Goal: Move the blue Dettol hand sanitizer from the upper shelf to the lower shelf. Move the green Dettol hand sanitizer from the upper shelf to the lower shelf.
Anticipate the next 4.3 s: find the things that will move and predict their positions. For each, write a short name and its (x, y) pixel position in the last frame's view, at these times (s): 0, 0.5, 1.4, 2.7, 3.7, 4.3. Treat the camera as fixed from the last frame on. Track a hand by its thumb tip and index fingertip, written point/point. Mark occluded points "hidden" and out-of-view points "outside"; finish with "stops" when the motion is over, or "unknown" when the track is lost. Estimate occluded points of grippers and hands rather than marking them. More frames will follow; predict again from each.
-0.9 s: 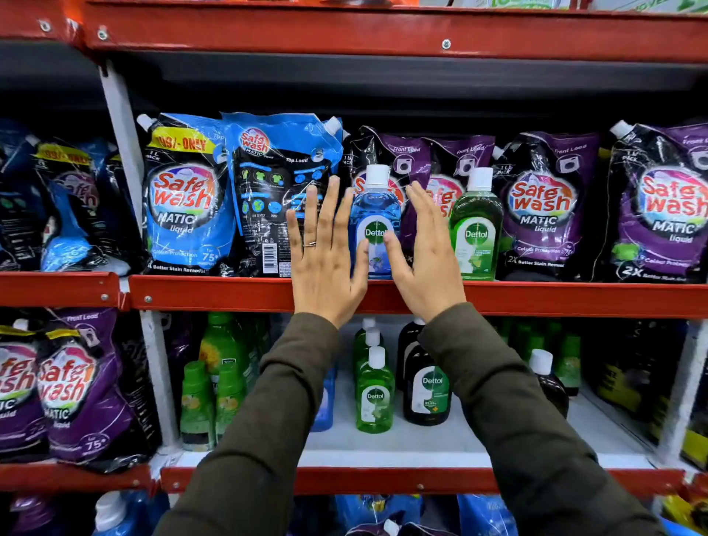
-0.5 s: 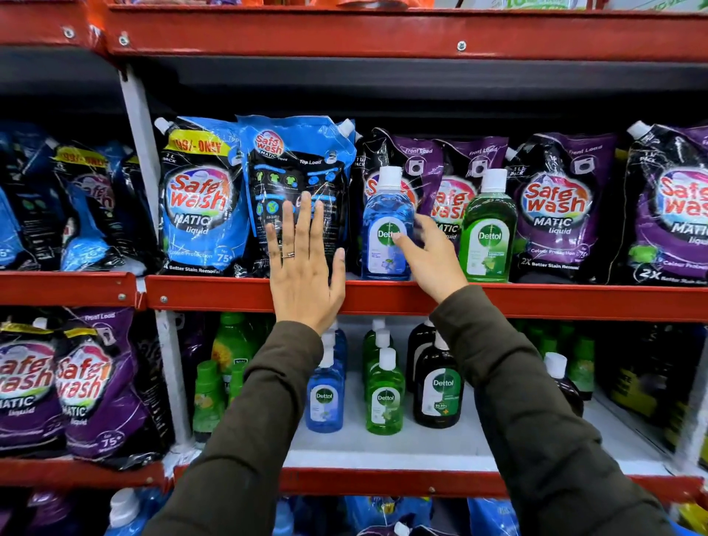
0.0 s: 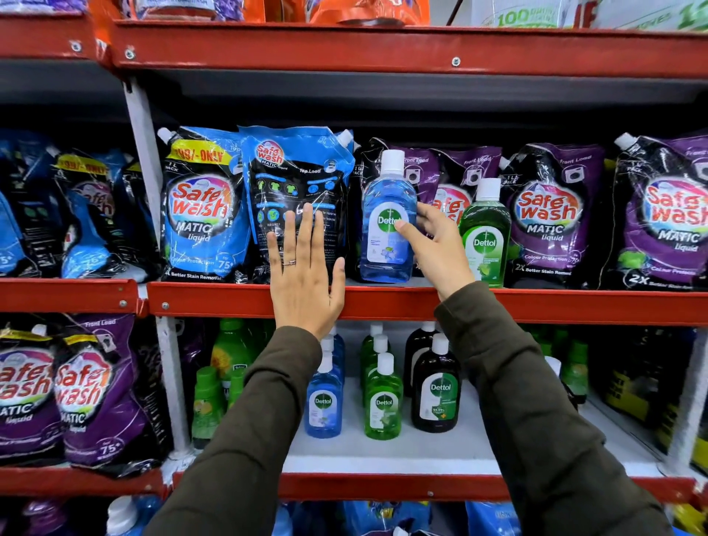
blue Dettol bottle: (388, 222) (382, 269) (320, 424) (327, 417) stops
green Dettol bottle: (485, 236) (485, 236) (485, 236) (485, 236) (480, 235) (467, 253)
left hand: (337, 256)/(312, 213) (325, 303)/(305, 257) (302, 464)/(290, 429) (374, 397)/(358, 353) (415, 295)/(399, 253) (403, 324)/(389, 278)
right hand: (397, 222)/(405, 209) (392, 269)/(399, 246) (330, 430)/(337, 407) (407, 383)/(416, 359) (488, 244)/(490, 238) (480, 254)/(476, 246)

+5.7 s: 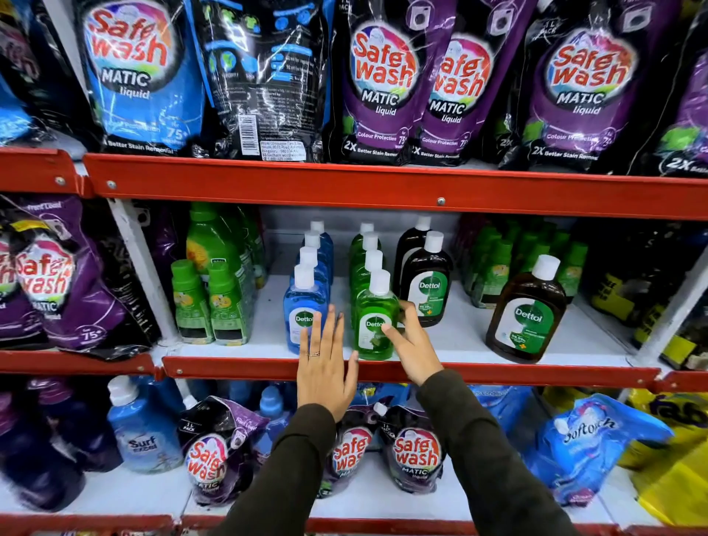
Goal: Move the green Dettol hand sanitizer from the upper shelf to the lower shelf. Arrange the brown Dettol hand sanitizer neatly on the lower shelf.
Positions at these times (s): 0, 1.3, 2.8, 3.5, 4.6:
brown Dettol bottle: (527, 314) (526, 315) (444, 311) (445, 311) (437, 310)
left hand: (351, 354)/(336, 317) (359, 359)/(347, 325) (440, 317)/(410, 291) (427, 332)/(407, 307) (365, 315)/(353, 295)
right hand: (386, 326)/(388, 309) (516, 321)/(544, 310) (472, 312)/(462, 303) (485, 313)/(475, 303) (392, 323)/(394, 308)

